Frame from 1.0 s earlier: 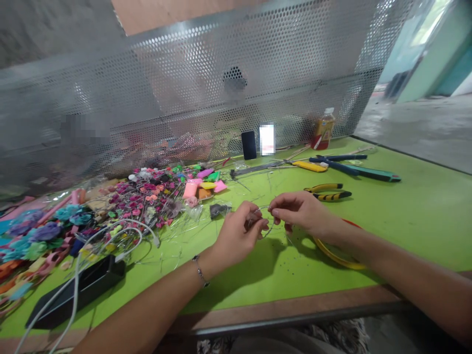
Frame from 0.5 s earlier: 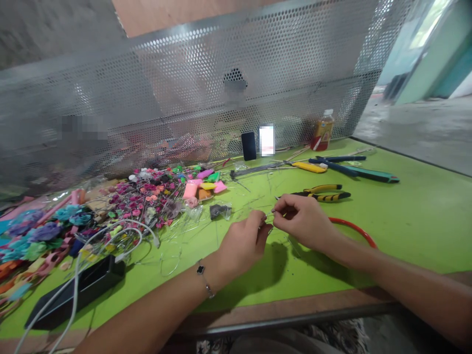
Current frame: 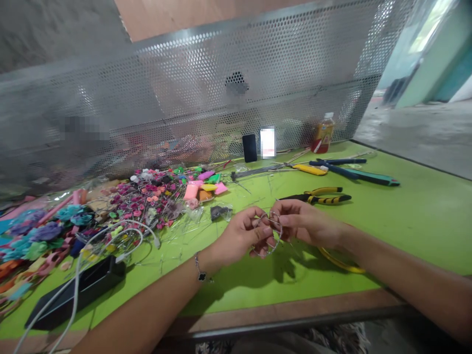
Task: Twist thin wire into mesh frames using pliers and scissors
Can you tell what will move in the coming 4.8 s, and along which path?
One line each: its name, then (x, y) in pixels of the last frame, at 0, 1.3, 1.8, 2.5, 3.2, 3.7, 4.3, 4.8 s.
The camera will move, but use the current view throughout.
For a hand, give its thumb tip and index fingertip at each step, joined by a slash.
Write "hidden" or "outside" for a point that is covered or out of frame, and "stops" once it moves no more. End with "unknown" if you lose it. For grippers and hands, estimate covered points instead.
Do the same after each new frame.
round wire mesh frame: (266, 233) (257, 223) (253, 220) (249, 216) (254, 225) (264, 243) (252, 225) (242, 203)
yellow and black needle-nose pliers: (316, 197) (315, 196) (314, 183) (295, 207) (292, 213) (295, 225) (294, 218) (288, 209)
left hand: (276, 228)/(265, 225) (277, 229)/(264, 219) (273, 229)/(263, 221) (272, 222)/(260, 219) (266, 230)/(264, 212) (271, 257)/(282, 228) (273, 241)/(270, 215) (261, 209)/(250, 199)
right hand: (277, 221)/(275, 220) (329, 202)/(314, 192) (318, 195)/(299, 189) (304, 207)/(288, 204) (298, 218)/(278, 210) (284, 227)/(276, 222) (294, 222)/(284, 218) (296, 217)/(287, 212)

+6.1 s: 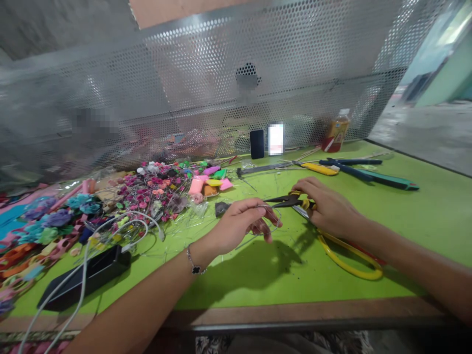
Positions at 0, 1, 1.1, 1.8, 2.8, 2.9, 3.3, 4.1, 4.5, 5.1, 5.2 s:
round wire mesh frame: (260, 222) (271, 232) (272, 232) (277, 232) (296, 263) (296, 262) (286, 266) stops
yellow and black needle-nose pliers: (299, 201) (299, 202) (299, 202) (300, 198) (333, 205) stops
small dark lump in clear plastic wrap: (222, 208) (222, 208) (222, 208) (222, 208) (222, 208) (222, 208) (222, 208) (222, 208) (222, 208) (232, 203) (233, 202)
left hand: (271, 209)/(271, 221) (278, 214)/(284, 221) (278, 214)/(284, 221) (276, 214)/(288, 223) (309, 286)/(303, 253) (314, 295)/(303, 252) outside/(281, 327) (336, 345)/(293, 332) (220, 229)/(229, 232) (222, 214)/(227, 213) (224, 212)/(227, 212)
right hand: (305, 206)/(292, 196) (307, 202)/(294, 196) (306, 202)/(293, 196) (310, 202)/(294, 193) (317, 199)/(308, 188) (295, 192)/(287, 186) (267, 172)/(264, 171) (270, 169)/(272, 167) (273, 168)/(275, 166) (245, 201)/(238, 187) (235, 210)/(225, 194)

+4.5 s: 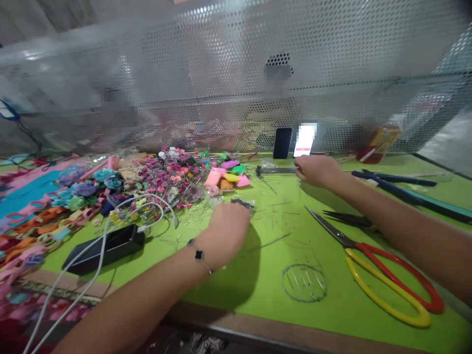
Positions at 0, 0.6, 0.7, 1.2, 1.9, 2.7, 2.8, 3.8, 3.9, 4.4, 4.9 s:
yellow and black needle-nose pliers: (361, 222) (361, 222) (361, 222) (361, 222) (361, 222) (381, 226) (379, 219) (340, 252) (341, 252) (328, 237) (323, 227)
small dark lump in clear plastic wrap: (243, 205) (249, 200) (249, 200) (266, 183) stops
short thin wire piece: hidden hidden hidden hidden hidden (293, 207) (282, 220) (281, 197) (281, 197) (277, 197) (275, 199)
left hand: (233, 224)/(241, 229) (236, 209)/(240, 209) (238, 208)/(240, 208) (232, 211)/(238, 205) (235, 209)/(238, 203) (291, 225)/(306, 216) (291, 224)/(306, 207) (287, 203)/(282, 214) (288, 203)/(285, 214) (279, 199)/(282, 210) (278, 203)/(282, 211)
right hand: (296, 170)/(298, 168) (262, 201)/(255, 184) (249, 207)/(241, 189) (277, 191)/(270, 181) (332, 192)/(322, 182) (390, 229)/(393, 224) (380, 229)/(374, 227) (370, 284)/(324, 265) (374, 279)/(327, 263) (332, 251)/(310, 237) (328, 235)/(307, 216)

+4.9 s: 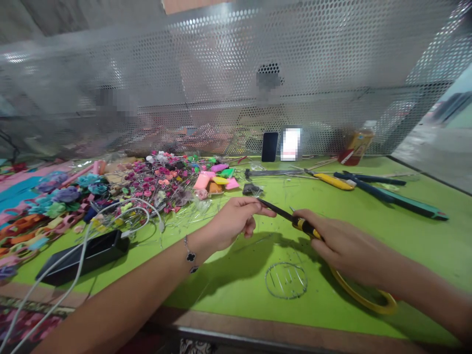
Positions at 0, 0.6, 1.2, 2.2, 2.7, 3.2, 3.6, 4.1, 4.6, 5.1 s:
round wire mesh frame: (286, 280) (286, 280) (286, 280) (282, 227) (272, 217) (268, 214) (269, 214) (269, 214) (272, 218) (271, 225)
yellow and black needle-nose pliers: (306, 227) (344, 214) (375, 226) stops
short thin wire piece: (259, 202) (266, 203) (256, 203) (294, 213) (286, 200) stops
left hand: (262, 205)/(265, 212) (272, 203)/(273, 209) (251, 175)/(258, 177) (276, 242)/(281, 217) (264, 205)/(277, 199) (253, 192)/(273, 193) (254, 193)/(273, 196) (265, 206)/(273, 197) (269, 212)/(276, 202) (273, 213)/(280, 211)
right hand: (310, 234)/(292, 217) (350, 213)/(332, 203) (262, 238)/(270, 251) (291, 213)/(289, 217) (284, 213)/(280, 218) (299, 206)/(287, 209) (301, 204)/(288, 206) (301, 205)/(289, 204) (292, 210)/(283, 209) (290, 214)/(283, 218)

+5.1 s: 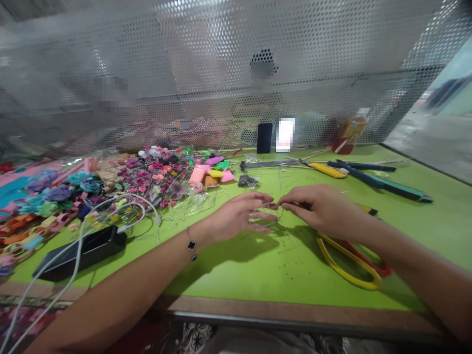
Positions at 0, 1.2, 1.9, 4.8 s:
round wire mesh frame: (265, 214) (260, 225) (263, 222) (262, 214)
short thin wire piece: (280, 193) (279, 201) (278, 201) (274, 208)
left hand: (266, 203)/(274, 201) (266, 204)/(278, 210) (275, 207)/(276, 211) (275, 209)/(274, 214)
right hand: (283, 204)/(277, 208) (290, 209)/(272, 211) (291, 206)/(274, 209) (325, 264)/(328, 271)

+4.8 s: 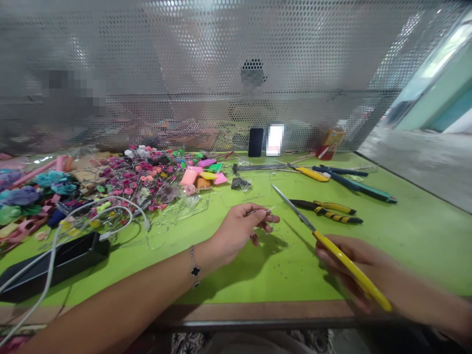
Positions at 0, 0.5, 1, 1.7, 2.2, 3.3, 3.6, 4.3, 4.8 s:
round wire mesh frame: (260, 215) (263, 217) (269, 222) (267, 220) (268, 223) (272, 233) (272, 232) (273, 228) (269, 225)
scissors with red and yellow handles: (326, 244) (321, 229) (345, 227) stops
short thin wire piece: (268, 209) (276, 212) (276, 217) (272, 215) (272, 218) hidden hidden hidden (272, 219)
left hand: (269, 210)/(268, 216) (274, 213)/(272, 217) (277, 217)/(266, 221) (275, 214)/(265, 219) (273, 218)/(265, 224) (271, 225)/(267, 231) (274, 228)/(271, 234) (271, 228)/(267, 232) (270, 222)/(265, 225)
right hand: (316, 262)/(318, 268) (308, 219)/(310, 220) (278, 212)/(276, 212) (273, 220)/(267, 223) (273, 220)/(272, 229) (274, 242)/(272, 236) (276, 237)/(272, 238) (273, 216)/(273, 221) (274, 220)/(268, 227)

